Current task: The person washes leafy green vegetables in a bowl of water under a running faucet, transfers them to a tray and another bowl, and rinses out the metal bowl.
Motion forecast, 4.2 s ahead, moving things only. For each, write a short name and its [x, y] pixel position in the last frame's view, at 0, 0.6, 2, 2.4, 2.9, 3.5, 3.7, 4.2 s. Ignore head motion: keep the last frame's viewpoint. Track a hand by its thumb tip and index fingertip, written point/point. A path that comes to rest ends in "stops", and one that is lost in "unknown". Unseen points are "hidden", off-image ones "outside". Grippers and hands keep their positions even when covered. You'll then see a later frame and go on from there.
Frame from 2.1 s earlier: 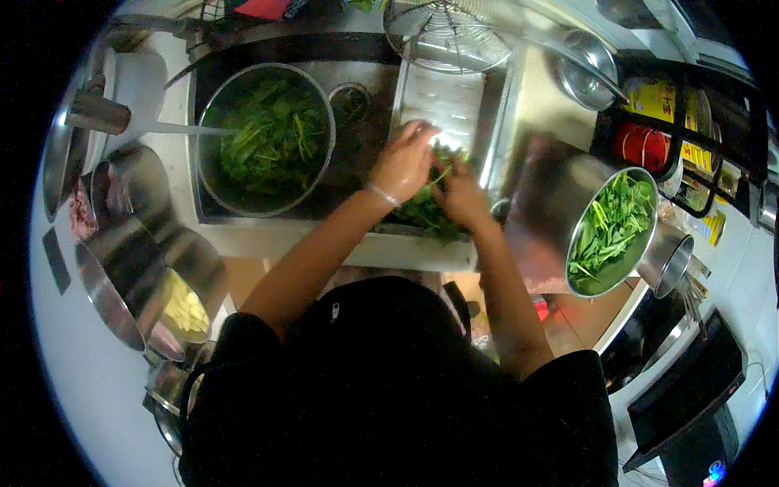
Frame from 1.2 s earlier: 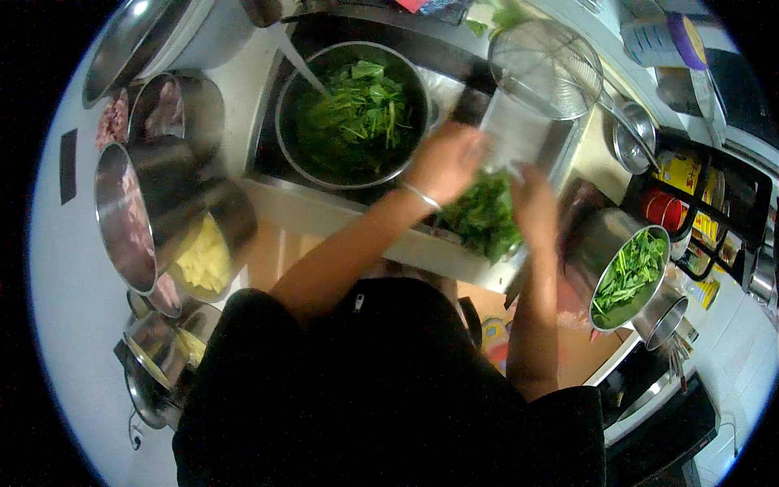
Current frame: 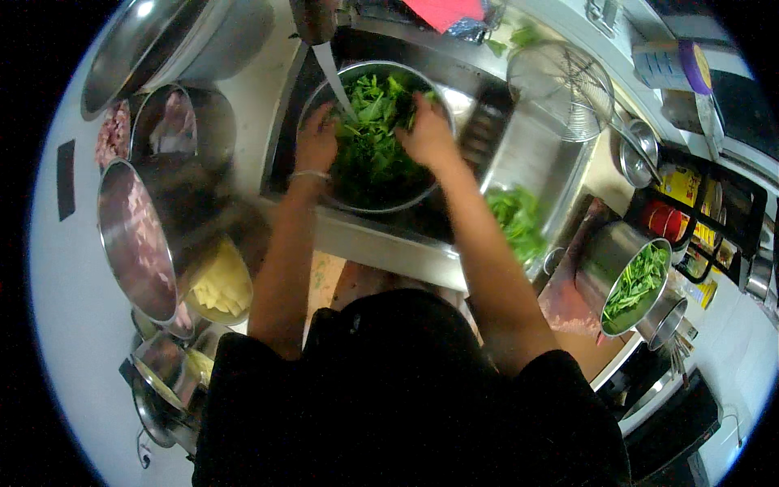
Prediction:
large bunch of leafy greens: [374, 130] [375, 137] [362, 143] [365, 141] [370, 134] [370, 138] [373, 131] [363, 136]
left hand: [340, 126]/[338, 110] [358, 116]/[342, 114] [349, 97]/[350, 91] [344, 86]/[356, 93] [364, 115]/[360, 89] [356, 119]/[357, 86] [349, 106]/[348, 89] [343, 98]/[344, 93]
right hand: [390, 132]/[423, 93] [390, 121]/[389, 124] [378, 133]/[382, 107] [392, 113]/[391, 107] [423, 82]/[414, 85] [388, 92]/[392, 87] [404, 69]/[403, 71] [386, 134]/[385, 121]

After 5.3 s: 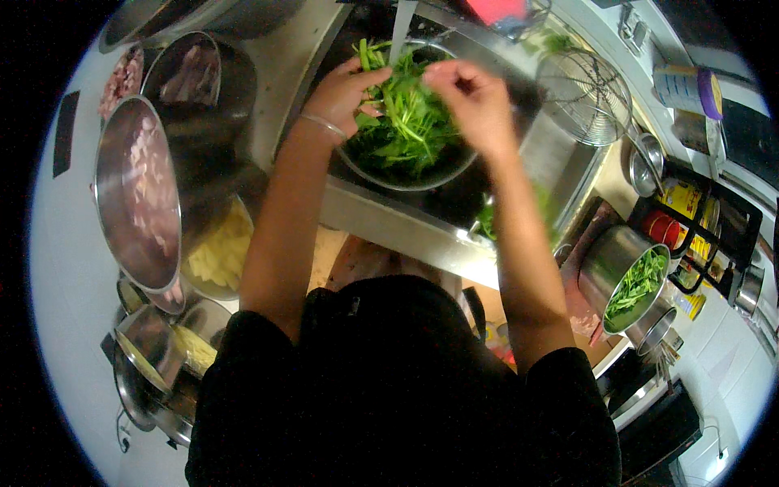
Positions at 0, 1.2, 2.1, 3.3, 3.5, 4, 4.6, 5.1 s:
left hand: [387, 67]/[388, 63] [357, 104]/[378, 115] [371, 96]/[372, 94] [361, 83]/[356, 104] [364, 84]/[381, 96] [351, 90]/[360, 90] [391, 73]/[386, 92] [369, 104]/[358, 91]
right hand: [428, 77]/[429, 73] [397, 147]/[436, 110] [414, 112]/[428, 62] [423, 95]/[451, 88] [405, 102]/[429, 96] [398, 115]/[442, 87] [397, 106]/[409, 97] [402, 121]/[414, 93]

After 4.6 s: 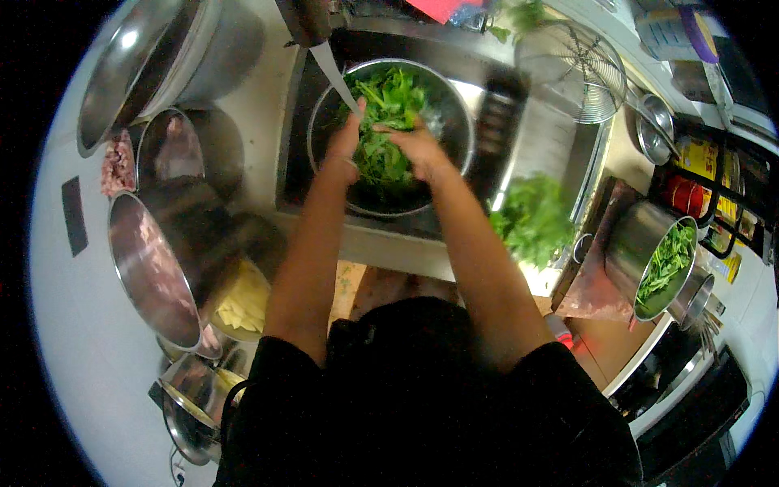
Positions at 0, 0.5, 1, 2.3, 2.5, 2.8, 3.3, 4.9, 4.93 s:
large bunch of leafy greens: [388, 125] [380, 125] [372, 141] [374, 134] [396, 121] [395, 117] [381, 124] [381, 136] [381, 134]
left hand: [361, 101]/[367, 117] [351, 135]/[339, 123] [334, 106]/[347, 115] [353, 150]/[334, 111] [355, 166]/[334, 120] [374, 150]/[332, 117] [332, 121]/[343, 138] [357, 128]/[351, 124] [357, 129]/[346, 122]
right hand: [379, 131]/[391, 116] [381, 150]/[387, 117] [365, 138]/[376, 105] [388, 138]/[399, 101] [380, 182]/[363, 148] [374, 152]/[369, 137] [388, 135]/[410, 98] [397, 158]/[399, 106] [402, 155]/[404, 102]

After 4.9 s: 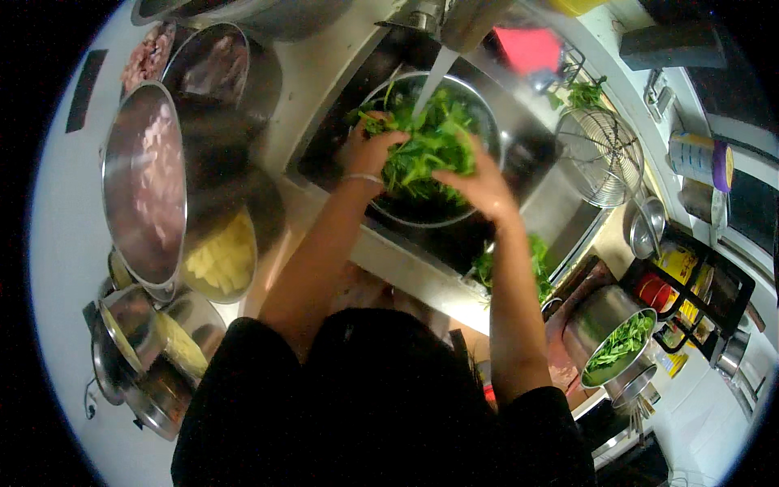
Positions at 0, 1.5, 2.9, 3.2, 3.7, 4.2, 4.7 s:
large bunch of leafy greens: [421, 146] [428, 124] [433, 139] [427, 140] [447, 140] [435, 128] [427, 118]
metal faucet lever: [389, 26] [389, 26] [381, 11] [387, 12] [396, 14] [406, 16] [406, 16]
left hand: [401, 131]/[392, 119] [397, 156]/[411, 123] [382, 26]/[378, 19] [399, 104]/[374, 108] [386, 115]/[395, 112] [324, 130]/[353, 92] [324, 128]/[347, 93]
right hand: [435, 174]/[455, 127] [432, 157]/[438, 131] [449, 132]/[454, 121] [446, 131]/[470, 149] [421, 149]/[438, 140] [393, 191]/[472, 148] [385, 191]/[462, 139]

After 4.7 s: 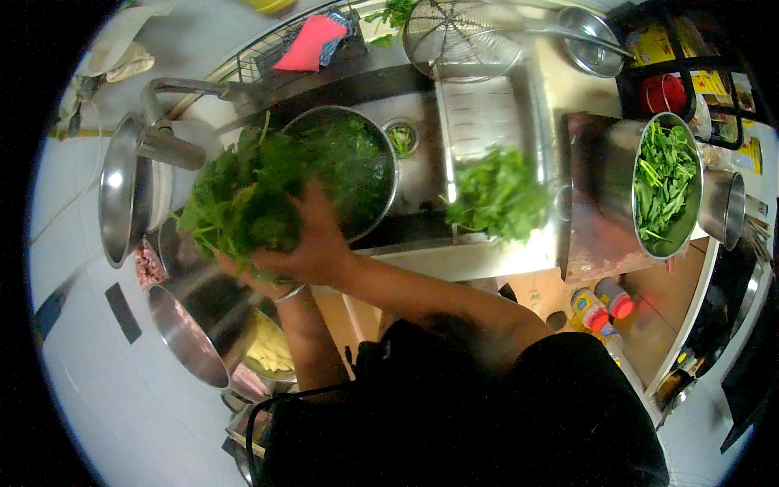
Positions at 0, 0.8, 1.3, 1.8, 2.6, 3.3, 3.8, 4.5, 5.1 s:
large bunch of leafy greens: [247, 195] [499, 102] [486, 92] stops
small bunch of leafy greens: [349, 168] [349, 168] [349, 168] [349, 168] [349, 168] [345, 165] [380, 178] [374, 199] [488, 108]
left hand: [228, 243]/[232, 210] [482, 110]/[473, 103] [472, 90]/[448, 95] [489, 120]/[476, 104] [388, 159]/[384, 151] [321, 155]/[303, 146] [346, 156]/[345, 156] [349, 173]/[353, 177] [460, 77]/[458, 72]
right hand: [253, 256]/[267, 185] [511, 123]/[518, 118] [496, 91]/[505, 93] [498, 98]/[506, 93] [526, 92]/[493, 66] [341, 135]/[328, 129] [335, 156]/[345, 152] [349, 172]/[361, 174] [493, 72]/[490, 60]

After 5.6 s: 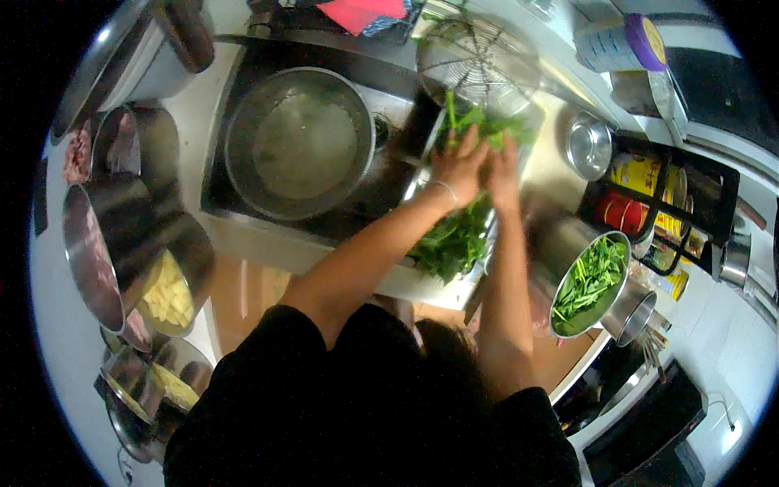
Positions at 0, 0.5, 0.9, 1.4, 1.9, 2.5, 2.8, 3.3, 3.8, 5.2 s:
round metal pot: [299, 144] [299, 144] [299, 144] [299, 144] [299, 144] [298, 136] [293, 148] [309, 154] [315, 160] [295, 144]
small bunch of leafy greens: [482, 152] [485, 162] [471, 176] stops
left hand: [471, 170]/[483, 140] [456, 171]/[464, 147] [280, 144]/[272, 131] [307, 168]/[305, 167] [332, 161]/[343, 142] [233, 139]/[228, 142] [225, 135]/[222, 135] [246, 111]/[242, 107] [343, 80]/[346, 75] [242, 63]/[229, 52]
right hand: [496, 150]/[504, 132] [520, 149]/[517, 128] [323, 115]/[324, 98] [391, 109]/[394, 93] [429, 188]/[430, 173] [339, 174]/[352, 168] [344, 177]/[347, 168] [360, 193]/[361, 189] [346, 200]/[350, 204] [348, 177]/[353, 174]

